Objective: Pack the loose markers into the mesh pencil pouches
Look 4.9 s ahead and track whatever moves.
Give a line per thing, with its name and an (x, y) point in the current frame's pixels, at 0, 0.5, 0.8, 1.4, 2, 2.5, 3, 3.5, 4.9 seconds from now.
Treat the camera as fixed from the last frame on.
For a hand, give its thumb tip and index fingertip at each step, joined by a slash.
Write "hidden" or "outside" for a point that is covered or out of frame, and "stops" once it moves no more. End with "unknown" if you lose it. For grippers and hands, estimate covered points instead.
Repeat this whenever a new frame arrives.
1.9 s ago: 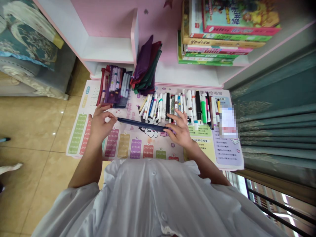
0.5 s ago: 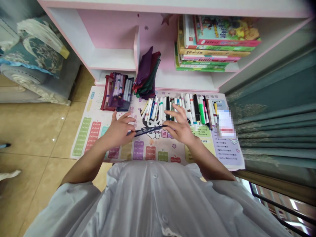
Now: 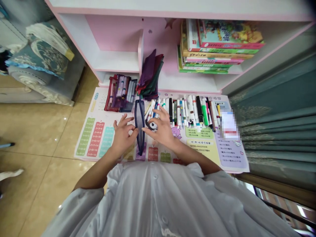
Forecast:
white marker with purple band: hidden hidden hidden hidden (147, 112) (141, 119) (140, 119) hidden hidden
blue pen: (155, 109) (155, 109) (155, 109) (155, 109) (155, 109) (155, 109) (155, 109) (156, 107) (141, 117)
left hand: (137, 129)/(135, 134) (137, 126)/(135, 132) (137, 125)/(135, 131) (137, 122)/(134, 125) (138, 123)/(135, 126) stops
right hand: (144, 128)/(149, 125) (146, 128)/(148, 132) (155, 114)/(157, 118) (157, 114)/(160, 112) (149, 121)/(152, 124) (142, 126)/(143, 126) (140, 124)/(142, 125) (155, 112)/(157, 113) (143, 125)/(144, 127)

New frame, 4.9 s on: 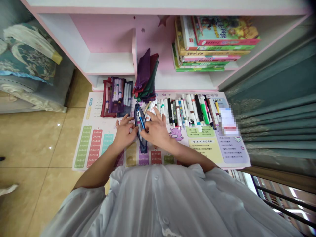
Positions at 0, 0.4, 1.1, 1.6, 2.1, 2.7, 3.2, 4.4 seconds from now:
blue pen: (141, 122) (140, 123) (140, 129) (141, 129) (140, 130) hidden hidden hidden
white marker with teal band: (162, 109) (162, 109) (162, 109) (162, 108) (157, 111) (139, 120) (139, 120) (141, 124)
right hand: (143, 130)/(145, 132) (139, 129)/(141, 126) (158, 113)/(159, 115) (162, 115)/(165, 113) (158, 119)/(159, 121) (141, 129)/(143, 130) (139, 128)/(142, 125) (150, 117)/(156, 116)

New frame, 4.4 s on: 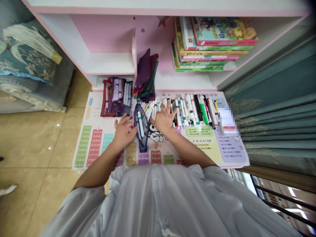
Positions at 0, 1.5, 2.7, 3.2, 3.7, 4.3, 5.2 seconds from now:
white marker with dark green band: (155, 112) (141, 123) (141, 124) (142, 124) (141, 124) hidden hidden
white marker with gray print: hidden hidden (158, 107) (158, 109) (158, 111) (142, 125) (140, 127)
right hand: (150, 117)/(156, 116) (140, 132)/(142, 131) (153, 116)/(156, 116) (154, 118)/(159, 114) (157, 119)/(160, 117) (142, 132)/(143, 130) (153, 116)/(155, 117)

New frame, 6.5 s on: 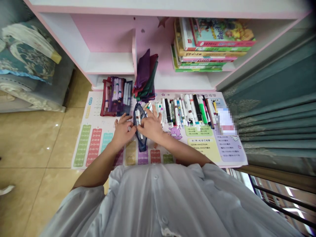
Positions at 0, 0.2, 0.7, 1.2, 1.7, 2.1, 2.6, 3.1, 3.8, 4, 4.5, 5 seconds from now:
white marker with light green band: (160, 107) (160, 107) (160, 107) (160, 107) (160, 106) (159, 106) (142, 120) (140, 119) (142, 123) (142, 123) (142, 124) hidden
white marker with brown band: hidden hidden hidden hidden hidden hidden (158, 105) (158, 105) (158, 108) (158, 108) (146, 116) (140, 120)
right hand: (139, 126)/(141, 127) (138, 125)/(140, 125) (136, 123)/(139, 123) (154, 114)/(157, 113) (154, 117)/(157, 115) (154, 117)/(156, 117) (143, 128)/(145, 130) (140, 128)/(143, 128) (157, 115)/(160, 114) (158, 115)/(160, 115) (147, 126)/(150, 130) (141, 128)/(142, 128)

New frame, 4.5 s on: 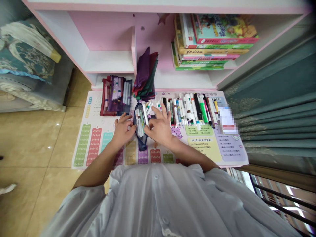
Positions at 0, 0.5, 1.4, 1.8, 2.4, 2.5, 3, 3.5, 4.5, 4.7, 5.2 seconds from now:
navy mesh pencil pouch: (141, 127) (141, 127) (141, 127) (142, 127) (141, 127) (141, 127) (140, 128) (141, 127) (142, 136) (147, 135) (146, 131)
white marker with brown band: (146, 115) (140, 119) (141, 123) (141, 122) hidden hidden hidden hidden hidden hidden hidden
slim white marker: (161, 104) (161, 104) (161, 104) (161, 106) (148, 112) (143, 117) (139, 119) (140, 122) hidden hidden hidden
left hand: (134, 126)/(133, 131) (134, 126)/(133, 130) (135, 126)/(133, 130) (135, 126)/(133, 130) (134, 126)/(133, 130) (134, 126)/(133, 131) (134, 126)/(133, 130) (134, 126)/(133, 130) (138, 131)/(141, 133) (143, 131)/(145, 133) (135, 136)/(131, 130)
right hand: (147, 126)/(149, 129) (141, 128)/(142, 127) (156, 117)/(158, 115) (154, 117)/(157, 116) (150, 122)/(151, 126) (146, 126)/(148, 129) (140, 128)/(141, 128) (152, 122)/(146, 121) (149, 133)/(150, 137) (154, 133)/(154, 137) (159, 133)/(160, 136)

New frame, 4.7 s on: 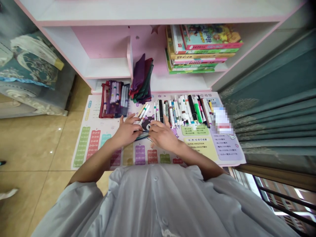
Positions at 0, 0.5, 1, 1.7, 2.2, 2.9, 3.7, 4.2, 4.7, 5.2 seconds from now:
left hand: (140, 132)/(142, 134) (132, 137)/(129, 132) (131, 136)/(127, 132) stops
right hand: (150, 133)/(150, 138) (155, 134)/(156, 137) (155, 136)/(156, 138) (132, 126)/(132, 129) (131, 128)/(131, 130) (135, 131)/(133, 131) (134, 134)/(135, 134) (135, 131)/(136, 134) (135, 131)/(138, 134) (138, 131)/(139, 134)

